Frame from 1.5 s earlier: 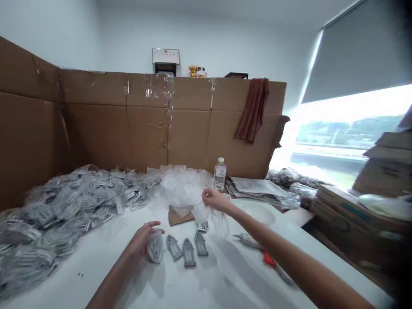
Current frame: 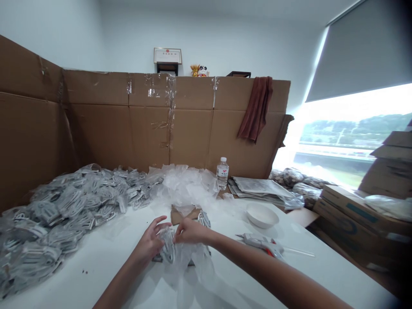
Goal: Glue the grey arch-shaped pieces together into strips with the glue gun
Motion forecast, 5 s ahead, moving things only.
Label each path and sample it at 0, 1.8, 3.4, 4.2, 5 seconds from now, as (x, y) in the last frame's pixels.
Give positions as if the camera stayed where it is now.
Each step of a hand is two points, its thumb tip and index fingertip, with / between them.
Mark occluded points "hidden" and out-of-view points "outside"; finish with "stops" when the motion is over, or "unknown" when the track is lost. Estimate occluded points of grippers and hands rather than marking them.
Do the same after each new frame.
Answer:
clear plastic bag: (190, 256) (179, 178) hidden hidden hidden
clear plastic bag for grey pieces: hidden hidden (139, 198) (168, 205) (183, 214)
left hand: (168, 242)/(165, 217) (163, 223)/(163, 222) (154, 230)/(155, 227) (161, 221)/(162, 223) (159, 223)/(158, 223)
right hand: (172, 240)/(179, 241) (169, 155)/(175, 152) (134, 181)/(136, 180) (171, 201)/(168, 207) (183, 216)/(181, 212)

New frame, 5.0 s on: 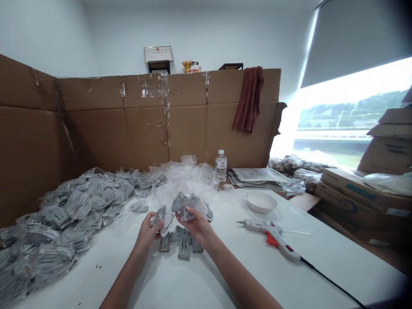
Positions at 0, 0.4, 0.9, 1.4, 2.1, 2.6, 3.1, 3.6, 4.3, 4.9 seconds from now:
clear plastic bag for grey pieces: (185, 207) (185, 208) (185, 209) (180, 214) (174, 220) (178, 216) (180, 215) (180, 215) (180, 214) (178, 216)
left hand: (164, 217)/(163, 217) (161, 218)/(157, 224) (153, 210)/(152, 213) (151, 209)/(151, 211) (162, 215)/(162, 217) (153, 211)/(151, 214) (148, 210)/(147, 211) (163, 221)/(158, 221) (160, 217)/(158, 216) (153, 211)/(151, 209)
right hand: (185, 208)/(184, 205) (186, 208)/(185, 206) (185, 209)/(184, 205) (182, 212)/(177, 213) (177, 216)/(172, 217) (179, 213)/(176, 214) (180, 212)/(177, 213) (180, 213)/(176, 213) (180, 213)/(176, 213) (180, 213)/(173, 216)

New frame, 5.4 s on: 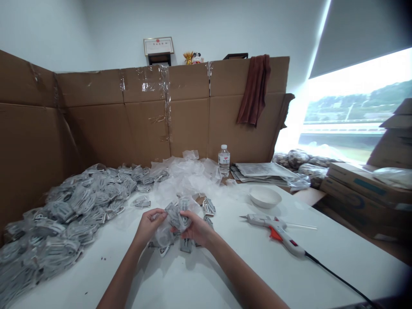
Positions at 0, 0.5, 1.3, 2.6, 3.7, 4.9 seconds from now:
clear plastic bag for grey pieces: (174, 218) (173, 219) (173, 219) (173, 228) (169, 228) (167, 226)
right hand: (179, 211)/(171, 214) (178, 211)/(171, 215) (185, 204)/(179, 208) (182, 206)/(176, 214) (181, 213)/(181, 211) (182, 213)/(188, 219)

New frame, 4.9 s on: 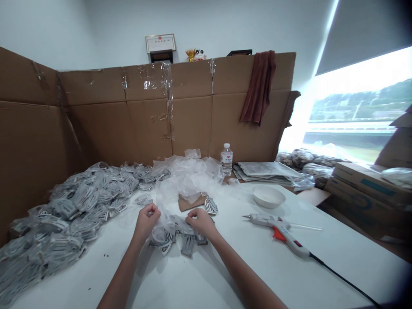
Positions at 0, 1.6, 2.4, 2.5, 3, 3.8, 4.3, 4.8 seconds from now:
clear plastic bag for grey pieces: (169, 225) (173, 188) (188, 170) (186, 172) (186, 172) hidden hidden hidden
grey arch-shaped piece: hidden hidden hidden hidden hidden (178, 224) (158, 270) (152, 274)
grey arch-shaped piece: hidden hidden hidden hidden (183, 216) (190, 208) (186, 265) (170, 278)
left hand: (161, 206)/(159, 212) (144, 180)/(144, 181) (163, 170)/(159, 166) (161, 174)/(157, 169) (161, 211)/(158, 208) (175, 223)/(171, 224) (153, 272)/(148, 275) (146, 284)/(141, 275)
right hand: (184, 212)/(190, 218) (197, 172)/(196, 177) (210, 149)/(216, 147) (206, 153)/(209, 149) (182, 210)/(186, 211) (192, 205)/(192, 203) (186, 254)/(178, 249) (170, 259)/(175, 264)

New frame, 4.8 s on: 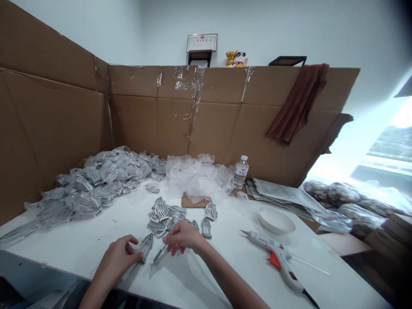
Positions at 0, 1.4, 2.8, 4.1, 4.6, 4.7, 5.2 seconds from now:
grey arch-shaped piece: hidden (177, 248) (182, 261) stops
grey arch-shaped piece: (206, 227) (206, 227) (206, 227) (198, 230) (200, 234) stops
grey arch-shaped piece: (146, 247) (144, 255) (144, 255) (147, 256) (156, 261) stops
grey arch-shaped piece: (160, 255) (159, 252) (159, 252) (158, 263) (167, 268) stops
grey arch-shaped piece: hidden hidden (189, 259) (200, 259) stops
grey arch-shaped piece: hidden hidden (184, 223) (184, 223) (184, 223) (184, 223) (189, 232)
left hand: (140, 253)/(138, 246) (158, 231)/(163, 222) (163, 225)/(160, 224) (157, 237)/(156, 231) (164, 234)/(166, 223) (166, 230)/(165, 222) (160, 220)/(157, 220)
right hand: (163, 241)/(166, 246) (178, 265)/(172, 236) (192, 265)/(178, 253) (200, 243)/(192, 221) (186, 232)/(183, 214) (181, 233)/(179, 215) (182, 220)/(185, 213)

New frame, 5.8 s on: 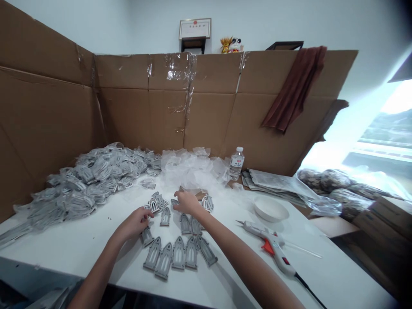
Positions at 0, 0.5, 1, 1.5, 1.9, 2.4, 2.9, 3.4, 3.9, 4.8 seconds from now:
grey arch-shaped piece: (164, 261) (164, 261) (164, 261) (164, 261) (164, 261) (164, 261) (164, 261) (164, 261) (161, 271) (166, 248)
grey arch-shaped piece: (191, 252) (191, 252) (191, 252) (191, 252) (191, 252) (191, 252) (191, 252) (191, 252) (191, 252) (185, 246)
grey arch-shaped piece: (174, 203) (173, 224) (174, 225) (174, 225) (174, 225) (174, 225) (174, 225) (174, 225) (174, 225) (171, 219)
grey arch-shaped piece: (146, 235) (146, 234) (155, 225) (156, 220) (156, 220) (156, 220) (156, 220) (156, 220) (156, 220) (161, 217)
grey arch-shaped piece: hidden (204, 219) (204, 219) (207, 227) (210, 232) (210, 232) (210, 232) (210, 232) (210, 232) (202, 221)
grey and white arch piece: (207, 203) (207, 203) (206, 204) (207, 202) (206, 203) (212, 197) (215, 199) stops
grey and white arch piece: hidden hidden (148, 207) (149, 207) (148, 207) (145, 206) (142, 204) stops
left hand: (154, 219)/(152, 217) (149, 229)/(150, 221) (153, 228)/(161, 221) (153, 212)/(154, 203) (149, 208)/(147, 203) (153, 209)/(152, 199) (154, 203)/(154, 194) (169, 210)/(169, 200) (170, 294)/(181, 255) (174, 259)/(178, 230)
right hand: (173, 206)/(177, 199) (170, 219)/(177, 213) (203, 209)/(205, 203) (206, 230)/(204, 218) (205, 206)/(209, 200) (209, 200)/(213, 194) (253, 225)/(252, 218) (217, 257)/(208, 234) (208, 275)/(197, 255) (197, 258)/(194, 230)

